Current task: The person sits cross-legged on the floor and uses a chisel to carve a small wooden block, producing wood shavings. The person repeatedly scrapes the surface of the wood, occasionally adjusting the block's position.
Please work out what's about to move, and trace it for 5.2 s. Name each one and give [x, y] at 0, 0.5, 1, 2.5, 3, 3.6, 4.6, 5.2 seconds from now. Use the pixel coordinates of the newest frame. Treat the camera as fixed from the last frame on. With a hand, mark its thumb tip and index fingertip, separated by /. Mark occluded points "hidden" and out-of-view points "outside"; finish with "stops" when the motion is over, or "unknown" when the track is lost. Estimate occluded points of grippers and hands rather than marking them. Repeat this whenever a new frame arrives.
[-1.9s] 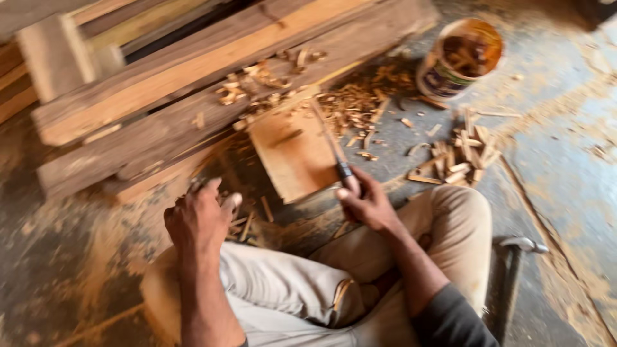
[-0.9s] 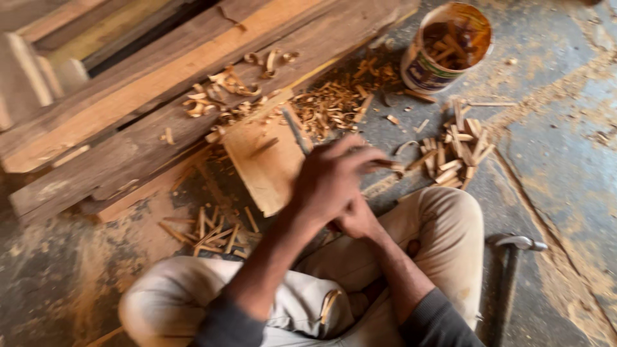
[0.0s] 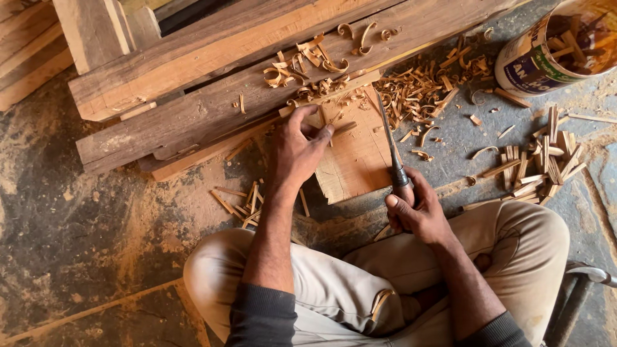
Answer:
wide steel chisel with wooden handle: [395, 161] [397, 160] [393, 174] [406, 171] [386, 183] [384, 185] [382, 186] [381, 193]
small wooden stick: [326, 122] [328, 121] [328, 113] [335, 111] [335, 112] [334, 113] [336, 112] [339, 119]
left hand: [330, 132]/[314, 112] [333, 138]/[324, 120] [339, 139]/[330, 119] [346, 139]/[340, 124] [341, 144]/[334, 115] [343, 148]/[334, 118] [342, 152]/[337, 120] [346, 142]/[340, 150]
right hand: [389, 199]/[394, 171] [392, 196]/[394, 170] [412, 216]/[415, 178] [423, 214]/[433, 184] [404, 225]/[409, 194] [397, 223]/[400, 195] [394, 227]/[398, 195] [388, 231]/[392, 197]

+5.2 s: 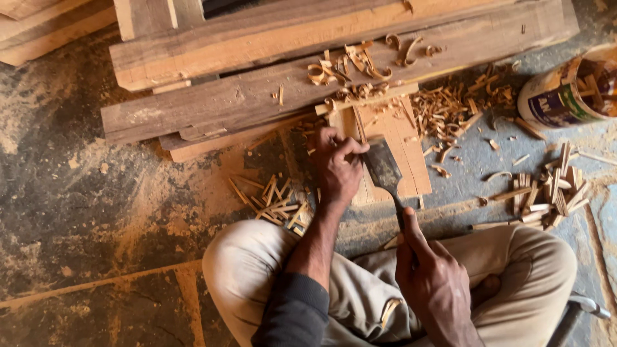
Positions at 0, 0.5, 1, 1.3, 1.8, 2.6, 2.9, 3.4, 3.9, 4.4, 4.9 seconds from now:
wide steel chisel with wooden handle: [397, 200] [393, 195] [383, 152] [414, 152] [406, 190] [391, 171] [382, 160] [374, 143] [449, 167] [436, 166] [430, 170]
small wooden stick: [360, 124] [358, 124] [360, 120] [361, 118] [363, 116] [360, 109] [359, 110] [358, 112] [356, 114] stops
left hand: [362, 148]/[357, 154] [358, 155]/[359, 159] [363, 142]/[358, 139] [371, 138]/[356, 126] [371, 136]/[361, 129] [369, 138]/[361, 146] [364, 143]/[359, 147] [360, 120]/[353, 122] [366, 125]/[358, 123] [358, 125]/[345, 137] [361, 130]/[348, 112]
right hand: [401, 238]/[408, 206] [396, 232]/[404, 202] [382, 192]/[391, 161] [424, 188]/[428, 166] [417, 227]/[422, 199] [393, 205]/[401, 176] [382, 189]/[389, 162] [370, 165]/[375, 146] [448, 198]/[442, 177] [436, 195]/[438, 171] [430, 206]/[442, 178]

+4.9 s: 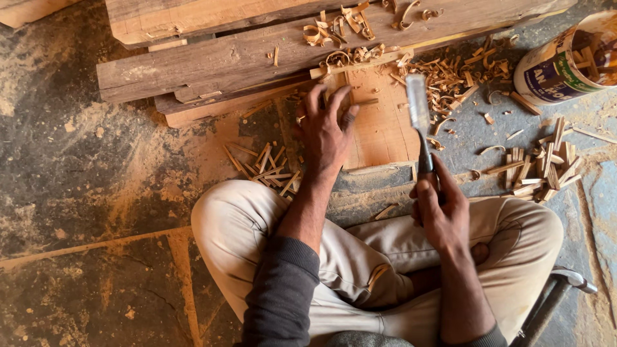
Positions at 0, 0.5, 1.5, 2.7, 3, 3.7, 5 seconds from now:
wide steel chisel with wooden handle: [424, 147] [395, 161] [391, 165] [383, 159] [374, 146] [379, 137] [422, 147]
left hand: [357, 107]/[344, 87] [352, 123]/[351, 89] [354, 121]/[353, 90] [358, 130]/[357, 132] [357, 126]/[357, 122] [363, 119]/[356, 127] [358, 112]/[349, 117]
right hand: [423, 181]/[436, 156] [402, 200]/[416, 172] [398, 201]/[407, 173] [380, 190]/[395, 160] [374, 173]/[385, 146] [375, 170]/[390, 143] [423, 180]/[430, 158]

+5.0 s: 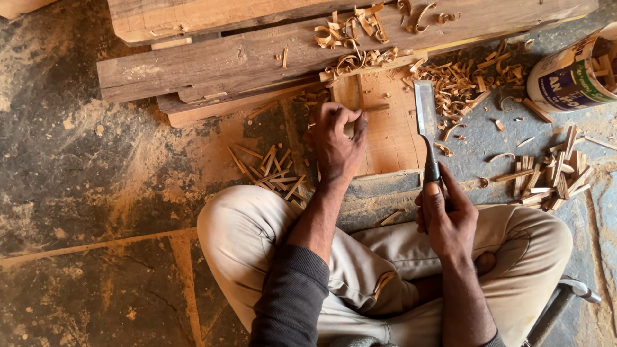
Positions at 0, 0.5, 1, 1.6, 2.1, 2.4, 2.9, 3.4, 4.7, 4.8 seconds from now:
wide steel chisel with wooden handle: [430, 152] [404, 169] [400, 173] [399, 172] [395, 177] [388, 150] [406, 174] [400, 175] [392, 162] [384, 138]
left hand: [366, 114]/[356, 119] [364, 130]/[362, 94] [363, 130]/[363, 95] [361, 129]/[365, 108] [364, 130]/[361, 138] [357, 139]/[365, 128] [367, 122]/[360, 112] [365, 132]/[365, 140] [370, 126]/[366, 134] [371, 123]/[364, 130]
right hand: [431, 186]/[438, 164] [420, 207]/[427, 182] [411, 210]/[419, 185] [408, 209]/[415, 184] [399, 213]/[410, 189] [393, 185]/[400, 160] [416, 212]/[422, 186] [400, 208]/[412, 180] [391, 191]/[401, 159] [383, 176]/[392, 144]

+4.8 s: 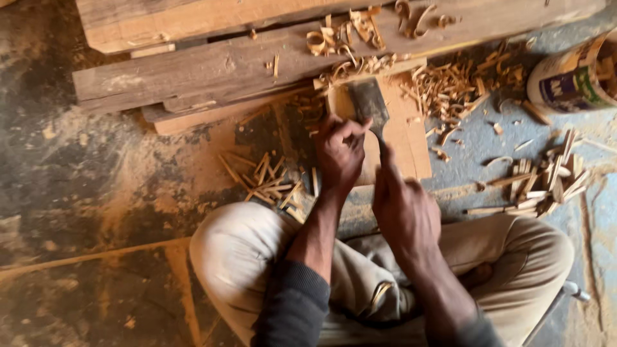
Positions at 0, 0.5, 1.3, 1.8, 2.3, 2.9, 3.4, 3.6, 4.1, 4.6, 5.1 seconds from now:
wide steel chisel with wooden handle: [381, 143] [386, 155] [471, 163] [447, 154] [444, 155] [406, 173] [401, 176] [401, 177] [398, 180] [393, 176] [383, 150]
left hand: [367, 126]/[360, 133] [357, 136]/[365, 117] [367, 112]/[359, 105] [355, 110]/[347, 123] [361, 116]/[349, 117] [364, 121]/[356, 97] [362, 143]/[359, 100] [364, 140]/[360, 99] [365, 137]/[360, 100] [367, 125]/[361, 131] [365, 122]/[360, 126]
right hand: [379, 182]/[389, 149] [383, 188]/[395, 156] [472, 190]/[456, 167] [449, 183]/[438, 161] [438, 193]/[438, 162] [411, 218]/[427, 184] [413, 219]/[422, 187] [411, 221]/[421, 188] [402, 222]/[412, 189] [395, 217]/[407, 185] [382, 190]/[396, 160]

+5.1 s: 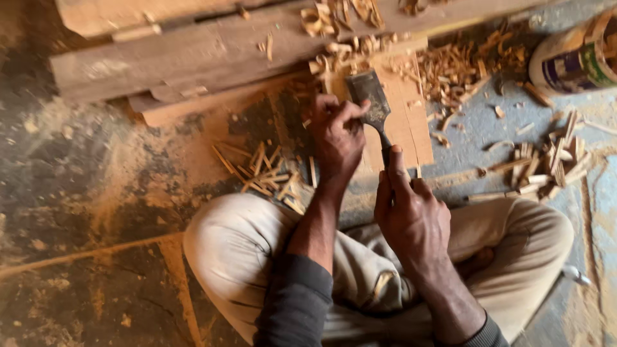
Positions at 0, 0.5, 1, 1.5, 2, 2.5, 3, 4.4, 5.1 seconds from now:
wide steel chisel with wooden handle: [383, 137] [397, 128] [433, 164] [400, 164] [395, 162] [388, 145] [435, 125] [362, 135] [391, 131]
left hand: [363, 109]/[359, 113] [363, 106]/[345, 88] [359, 109]/[355, 97] [360, 119]/[353, 85] [347, 113]/[361, 91] [360, 116]/[364, 112] [355, 105]/[355, 87] [510, 152]/[516, 151] [349, 106]/[347, 96]
right hand: [382, 178]/[397, 146] [418, 150]/[408, 139] [438, 207]/[449, 179] [406, 204]/[418, 174] [401, 200]/[409, 169] [388, 180]/[398, 149] [451, 158]/[434, 165] [363, 176]/[376, 149] [385, 174]/[394, 142]

